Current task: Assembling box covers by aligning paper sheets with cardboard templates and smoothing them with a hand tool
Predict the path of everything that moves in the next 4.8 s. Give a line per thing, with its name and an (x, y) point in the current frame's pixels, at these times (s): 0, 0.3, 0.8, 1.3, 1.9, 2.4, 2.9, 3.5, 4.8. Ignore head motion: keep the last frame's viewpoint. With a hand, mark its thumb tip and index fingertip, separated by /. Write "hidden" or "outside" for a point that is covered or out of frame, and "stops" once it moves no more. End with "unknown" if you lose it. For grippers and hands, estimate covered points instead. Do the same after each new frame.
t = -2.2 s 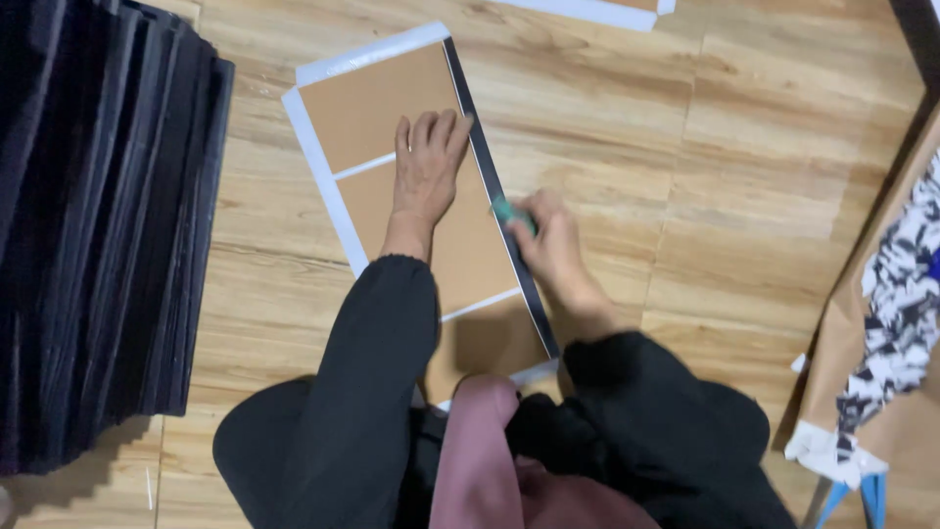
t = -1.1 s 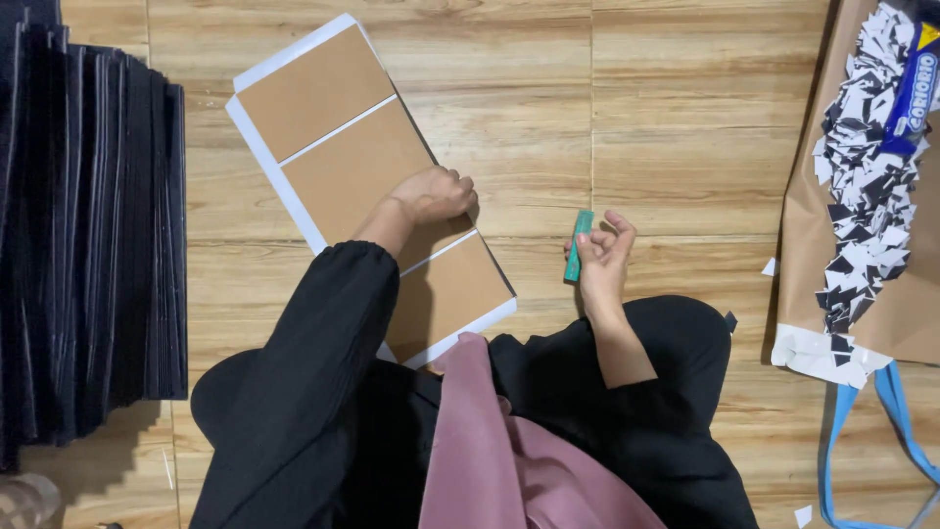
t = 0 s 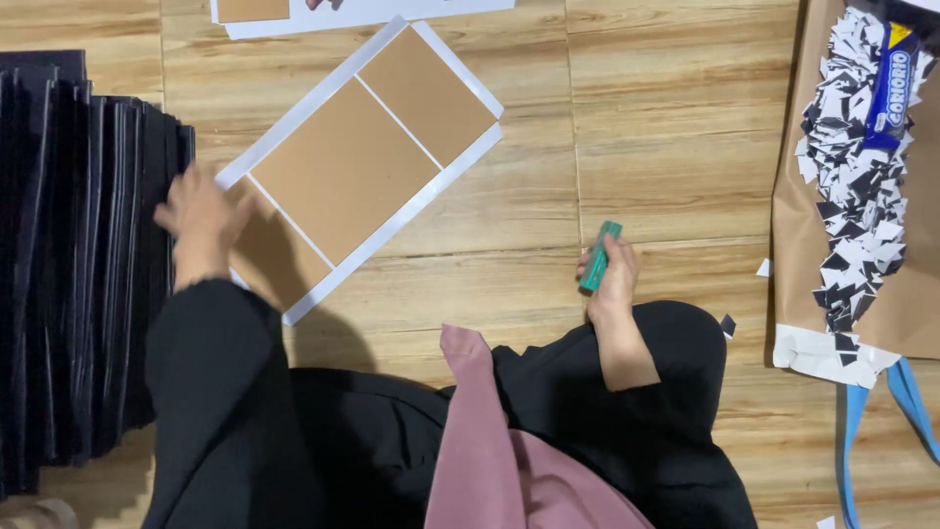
green smoothing tool: (599, 257) (563, 262) (529, 265) (538, 266) (556, 248) (587, 257) (698, 199) (621, 209) (535, 279)
three-panel cardboard box cover: (350, 172) (356, 175) (374, 185) (428, 190) (464, 123) (476, 156) (608, 78) (596, 0) (596, 0)
left hand: (254, 195)/(208, 165) (269, 217)/(209, 160) (285, 234)/(265, 214) (332, 218)/(327, 216) (420, 205)/(401, 194) (431, 248)/(419, 238) (534, 130)/(524, 121) (476, 236)/(465, 188) (339, 267)/(332, 269)
right hand: (606, 238)/(606, 240) (555, 245)/(559, 240) (508, 267)/(512, 261) (518, 268)/(526, 261) (529, 256)/(548, 253) (561, 269)/(588, 250) (661, 214)/(686, 203) (605, 222)/(620, 212) (521, 285)/(548, 258)

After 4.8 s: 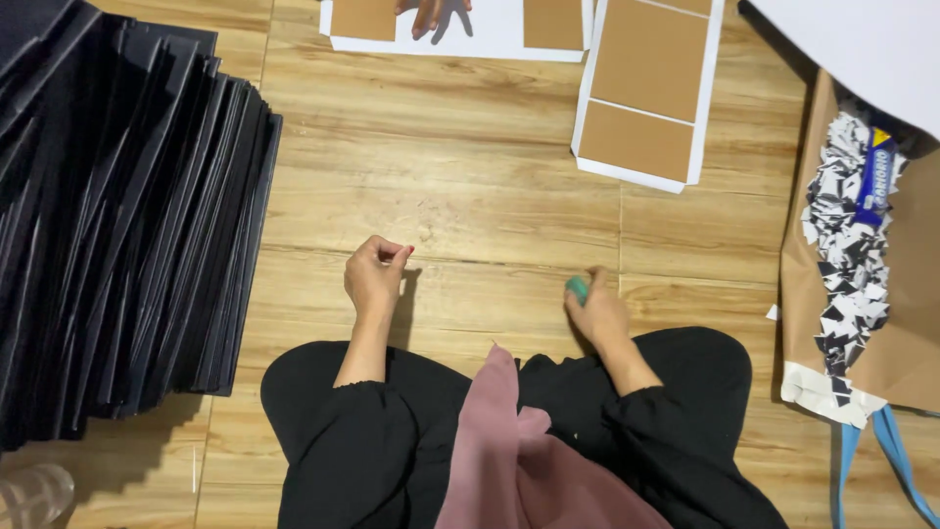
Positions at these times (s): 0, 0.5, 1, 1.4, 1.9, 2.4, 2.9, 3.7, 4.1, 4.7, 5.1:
green smoothing tool: (579, 291) (574, 250) (576, 126) (524, 319) (461, 362) (548, 254) (537, 256) (535, 286) (526, 235) (551, 267) (538, 289)
three-panel cardboard box cover: (649, 62) (649, 62) (649, 53) (576, 205) (447, 217) (441, 230) (437, 235) stops
left hand: (409, 253)/(402, 254) (402, 233)/(400, 231) (408, 232)/(408, 229) (483, 215)/(463, 222) (395, 265)/(390, 269) (475, 205)/(501, 180) (455, 237)/(500, 187) (505, 263)/(513, 218) (486, 247)/(505, 222) (484, 245)/(497, 226) (482, 243)/(495, 225)
right hand: (567, 294)/(592, 273) (561, 248)/(582, 242) (571, 139)/(584, 137) (522, 324)/(523, 309) (468, 370)/(468, 355) (534, 280)/(559, 255) (531, 277)/(542, 247) (530, 295)/(526, 259) (533, 241)/(525, 227) (557, 277)/(550, 260) (549, 287)/(545, 280)

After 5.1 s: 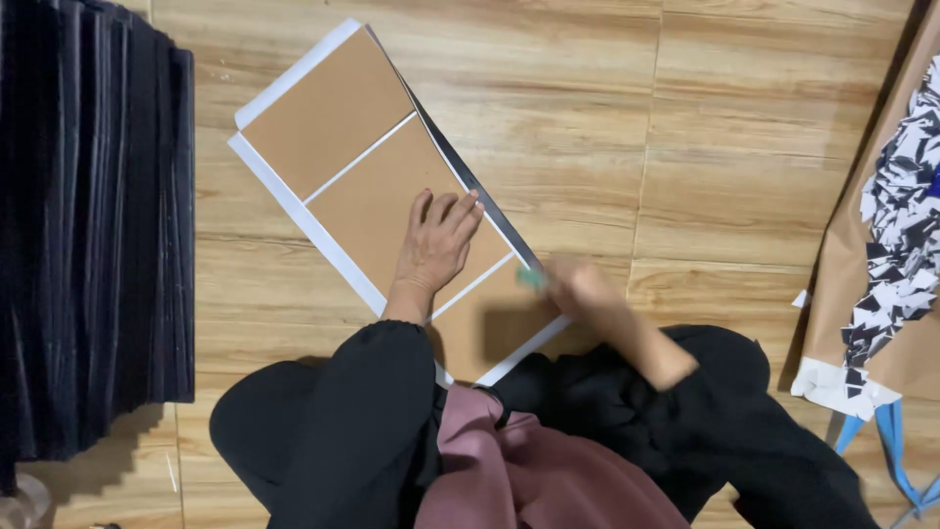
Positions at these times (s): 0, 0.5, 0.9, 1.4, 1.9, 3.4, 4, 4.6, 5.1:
green smoothing tool: (532, 278) (500, 245) (462, 161) (465, 217) (405, 114) (424, 118) (528, 242) (560, 321) (636, 273)
left hand: (464, 229)/(480, 207) (434, 173)/(448, 135) (417, 162)/(428, 141) (415, 153)/(421, 127) (410, 153)/(407, 147) (398, 151)/(399, 140) (394, 150)/(401, 119) (435, 217)/(400, 115) (499, 264)/(526, 235)
right hand: (544, 275)/(540, 266) (507, 255)/(505, 246) (466, 177)/(469, 166) (468, 220)/(471, 211) (407, 117)/(404, 98) (426, 134)/(428, 119) (526, 260)/(532, 248) (570, 331)/(573, 323) (653, 263)/(675, 245)

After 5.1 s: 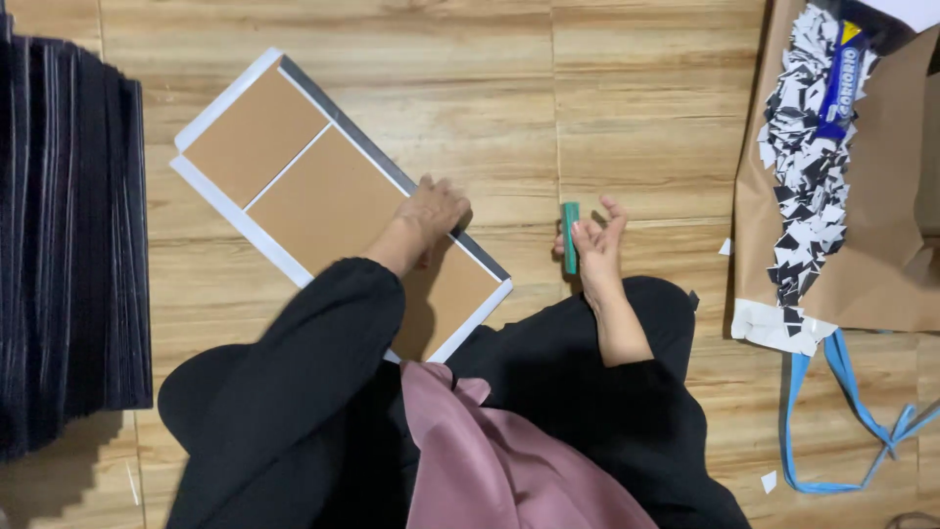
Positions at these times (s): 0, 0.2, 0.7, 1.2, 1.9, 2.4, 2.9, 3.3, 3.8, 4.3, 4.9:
green smoothing tool: (570, 238) (586, 234) (596, 222) (582, 168) (582, 168) (582, 168) (582, 168) (582, 168) (582, 168) (651, 135) (566, 187)
three-panel cardboard box cover: (338, 213) (338, 184) (386, 142) (388, 176) (401, 172) (396, 175) (386, 169) (401, 170) (373, 152) hidden hidden
three-panel cardboard box cover: outside outside outside outside outside outside outside outside outside (593, 42) (545, 102)
left hand: (438, 240)/(461, 211) (429, 233)/(442, 190) (292, 52)/outside (424, 236)/(391, 194) (426, 239)/(394, 195) (426, 239)/(394, 197) (423, 233)/(385, 188) (423, 236)/(388, 190) (321, 157)/(291, 122) (471, 223)/(457, 176) (570, 132)/(572, 91)
right hand: (579, 223)/(597, 205) (597, 212)/(599, 198) (575, 208)/(578, 202) (440, 221)/(453, 164) (512, 275)/(515, 216) (540, 292)/(564, 284) (335, 35)/outside (414, 136)/(424, 78) (592, 200)/(617, 175) (642, 152)/(658, 133) (562, 198)/(578, 168)

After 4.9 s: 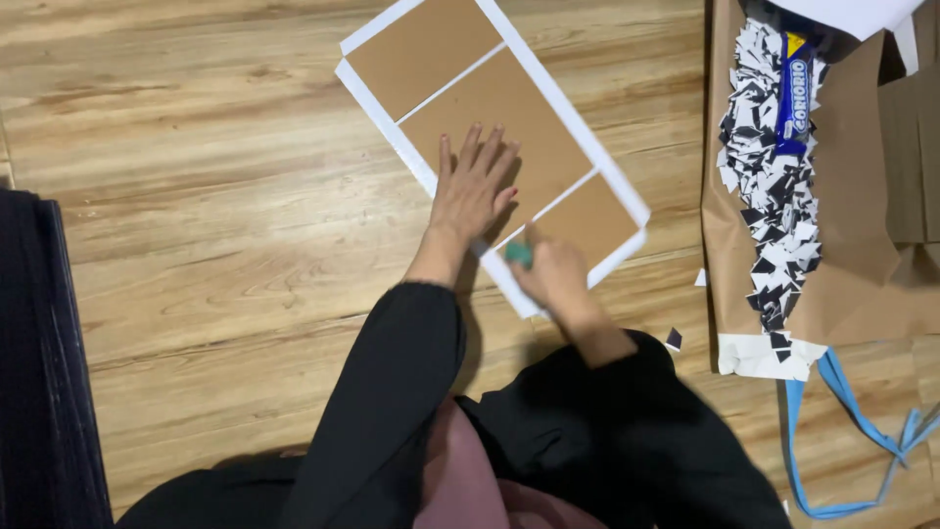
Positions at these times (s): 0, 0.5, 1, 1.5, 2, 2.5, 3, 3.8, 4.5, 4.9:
green smoothing tool: (519, 254) (580, 238) (580, 255) (580, 255) (580, 255) (594, 273) (419, 277) (426, 272) (313, 214) (273, 193)
three-panel cardboard box cover: (496, 144) (367, 210) (322, 264) (319, 263) (316, 267) (309, 275) (300, 276) (301, 282) stops
left hand: (515, 195)/(511, 153) (378, 266)/(367, 225) (366, 247)/(383, 219) (373, 229)/(397, 212) (361, 273)/(371, 214) (394, 296)/(387, 242) (371, 282)/(373, 248) (365, 283)/(370, 248) (364, 285)/(366, 257) (363, 281)/(362, 263)
right hand: (517, 264)/(531, 228) (564, 239)/(593, 218) (452, 314)/(481, 265) (452, 312)/(468, 277) (453, 316)/(435, 268) (523, 272)/(540, 239) (432, 284)/(426, 274) (435, 281)/(436, 272) (328, 224)/(328, 213) (290, 202)/(286, 184)

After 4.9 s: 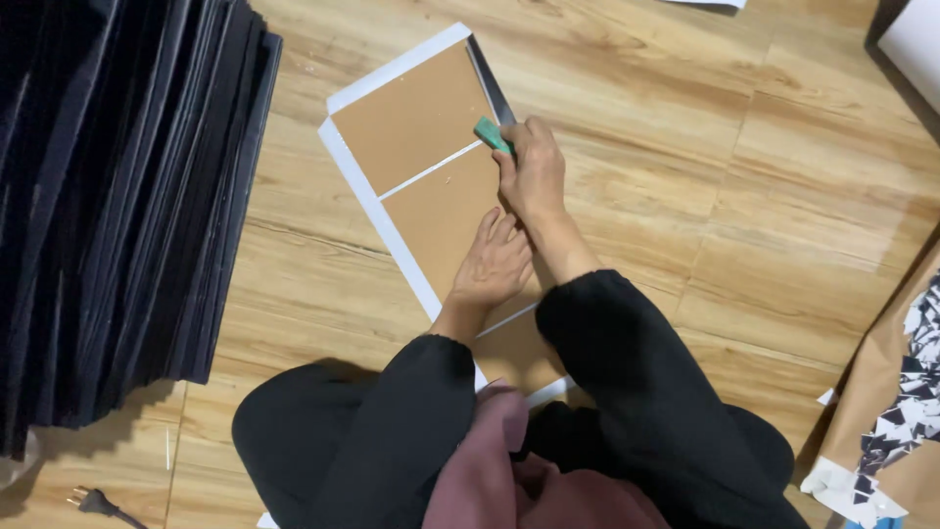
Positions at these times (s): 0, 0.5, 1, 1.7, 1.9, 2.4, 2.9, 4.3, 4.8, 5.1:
green smoothing tool: (492, 137) (490, 112) (472, 82) (498, 116) (504, 145) (481, 78) (486, 76) (741, 334) (806, 397) (806, 397)
three-panel cardboard box cover: (467, 235) (472, 239) (472, 241) (473, 241) (470, 245) (469, 242) (472, 239) (478, 239) (654, 274) hidden
left hand: (527, 258)/(533, 241) (529, 267)/(546, 227) (529, 261)/(540, 225) (529, 266)/(533, 244) (529, 265)/(542, 235) (524, 272)/(532, 235) (529, 260)/(545, 223) (564, 313)/(599, 277) (714, 304)/(711, 261) unknown
right hand: (497, 151)/(505, 133) (497, 117)/(509, 104) (481, 97)/(493, 87) (500, 135)/(505, 120) (510, 157)/(517, 139) (492, 97)/(501, 89) (492, 100)/(497, 85) (712, 337)/(758, 327) (765, 342)/(762, 305) (780, 338)/(671, 287)

